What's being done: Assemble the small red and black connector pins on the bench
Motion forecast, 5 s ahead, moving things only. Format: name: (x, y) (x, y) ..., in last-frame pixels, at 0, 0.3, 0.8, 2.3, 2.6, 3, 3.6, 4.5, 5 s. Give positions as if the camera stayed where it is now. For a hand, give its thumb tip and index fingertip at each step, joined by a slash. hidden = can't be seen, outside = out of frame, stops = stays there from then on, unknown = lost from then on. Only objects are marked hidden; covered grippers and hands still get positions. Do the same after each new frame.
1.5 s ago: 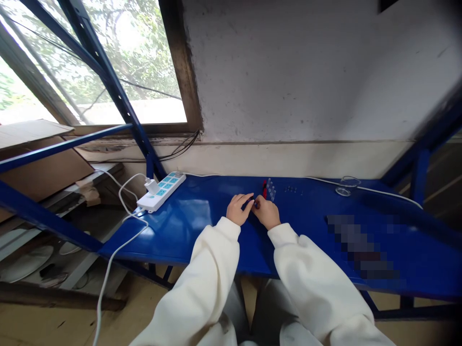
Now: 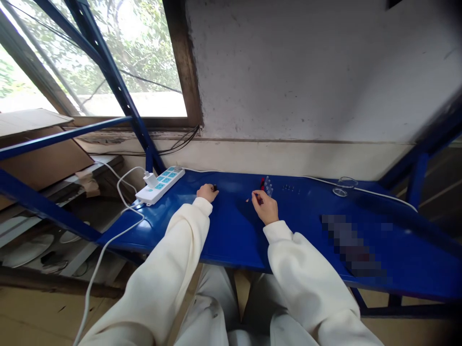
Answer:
left hand: (218, 192)/(215, 192) (219, 193)/(216, 194) (237, 193)/(235, 186) (253, 196)/(255, 194) (253, 195)/(254, 192) (253, 194)/(255, 193) (258, 197)/(263, 188) (258, 195)/(259, 193) (253, 191)/(253, 192)
right hand: (254, 195)/(252, 193) (272, 189)/(271, 187) (276, 199)/(278, 195) (270, 197)/(271, 196) (268, 197)/(269, 197) (264, 198)/(265, 199) (261, 197)/(262, 199) stops

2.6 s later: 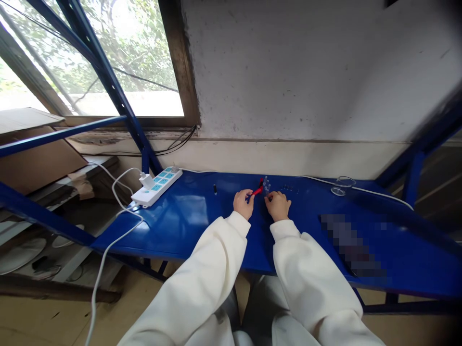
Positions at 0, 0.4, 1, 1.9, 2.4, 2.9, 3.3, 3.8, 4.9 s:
red connector pin: (257, 192) (257, 193) (260, 195) (258, 196) (256, 196) (223, 186) (220, 189) (220, 190) hidden
left hand: (252, 196)/(253, 192) (252, 195)/(254, 193) (257, 198)/(262, 189) (257, 196)/(258, 194) (252, 191)/(251, 193) (222, 181)/(222, 182) (219, 184)/(220, 185) (218, 184)/(219, 185) (229, 180)/(230, 179)
right hand: (267, 197)/(268, 198) (263, 198)/(264, 200) (260, 197)/(261, 199) (258, 197)/(259, 199) (257, 198)/(258, 199) (255, 199)/(254, 200) stops

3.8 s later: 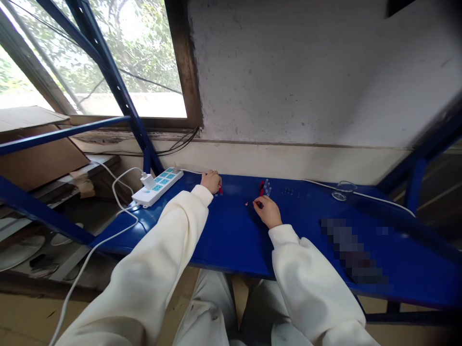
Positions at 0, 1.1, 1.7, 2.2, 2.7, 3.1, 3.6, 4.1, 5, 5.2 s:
red connector pin: (262, 191) (262, 191) (260, 192) (258, 193) (251, 195) (250, 193) (255, 195) (253, 197) (229, 190) (228, 191)
clear plastic sleeve: hidden hidden (268, 192) (268, 192) (267, 194) (256, 199) (258, 198) (256, 198) hidden hidden
left hand: (219, 186)/(220, 186) (230, 182)/(231, 181) (262, 197)/(265, 189) (257, 193)/(257, 192) (249, 196)/(247, 194) (246, 194)/(245, 192) (253, 199)/(256, 190) (249, 197)/(251, 196) (227, 186)/(228, 187) (226, 186)/(227, 187)
right hand: (256, 202)/(254, 204) (255, 202)/(254, 204) (270, 202)/(269, 203) (268, 199)/(270, 198) (267, 196)/(267, 197) (255, 200)/(257, 203) (255, 199)/(257, 201) (257, 199)/(256, 199) (253, 200)/(251, 199) (253, 200)/(251, 199)

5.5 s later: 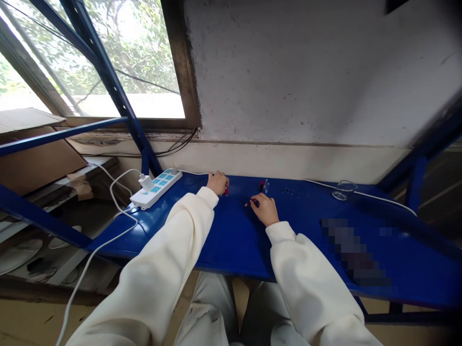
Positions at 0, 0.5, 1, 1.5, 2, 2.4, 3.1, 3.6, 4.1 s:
black connector pin: (261, 187) (261, 187) (261, 187) (261, 189) (260, 190) (248, 191) (243, 195) stops
clear plastic sleeve: hidden hidden hidden hidden hidden (266, 189) (257, 186) (255, 190) (254, 190)
left hand: (224, 187)/(227, 188) (223, 187)/(226, 188) (228, 185)/(230, 183) (258, 195)/(264, 181) (259, 189)/(261, 187) (250, 192)/(250, 191) (246, 194)/(243, 194) (243, 192)/(240, 192) (242, 191)/(239, 191)
right hand: (253, 201)/(251, 200) (253, 201)/(251, 200) (256, 200)/(254, 200) (262, 202)/(264, 194) (261, 201)/(263, 194) (259, 198)/(263, 192) (253, 199)/(254, 193) (262, 190)/(260, 189) (262, 190)/(261, 190)

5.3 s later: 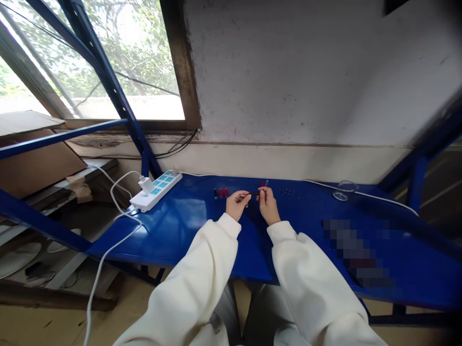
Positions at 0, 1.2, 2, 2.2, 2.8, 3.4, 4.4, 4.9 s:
black connector pin: (253, 193) (233, 191) stops
red connector pin: (261, 185) (261, 185) (261, 185) (261, 185) (261, 185) (262, 185) (255, 197) (253, 194)
left hand: (251, 196)/(249, 193) (230, 189)/(233, 190) (229, 188)/(231, 188) (229, 189)/(232, 188) (247, 184)/(250, 182) (258, 193)/(264, 180) (250, 197)/(251, 198) (249, 195)/(247, 196)
right hand: (261, 192)/(258, 190) (256, 195)/(253, 189) (255, 196)/(252, 190) (255, 195)/(252, 190) (266, 197)/(265, 193) (269, 199)/(267, 195) (261, 195)/(262, 188) (262, 193)/(262, 189)

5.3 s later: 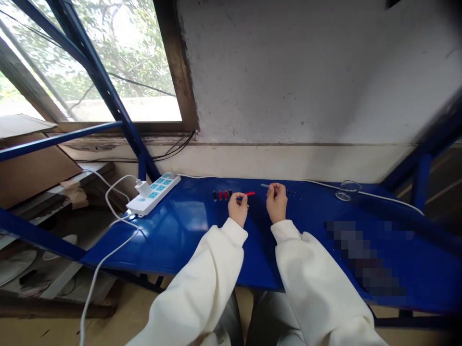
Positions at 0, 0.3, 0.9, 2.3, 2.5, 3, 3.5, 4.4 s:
red connector pin: (250, 194) (251, 195) (251, 195) (252, 192) (253, 192) (260, 196) (240, 191) (237, 195)
clear plastic sleeve: (265, 185) (260, 193) (260, 193) (257, 192) (258, 192) hidden hidden hidden
left hand: (246, 196)/(245, 197) (246, 196)/(245, 197) (246, 196)/(245, 197) (249, 196)/(248, 189) (248, 195)/(247, 191) (258, 193)/(258, 191) (241, 186)/(242, 186) (236, 191)/(238, 191)
right hand: (271, 187)/(270, 187) (266, 189)/(265, 191) (268, 188)/(266, 191) (259, 191)/(256, 190) (262, 189)/(257, 190) (265, 189)/(258, 191) (261, 194)/(257, 190) (261, 194)/(257, 191)

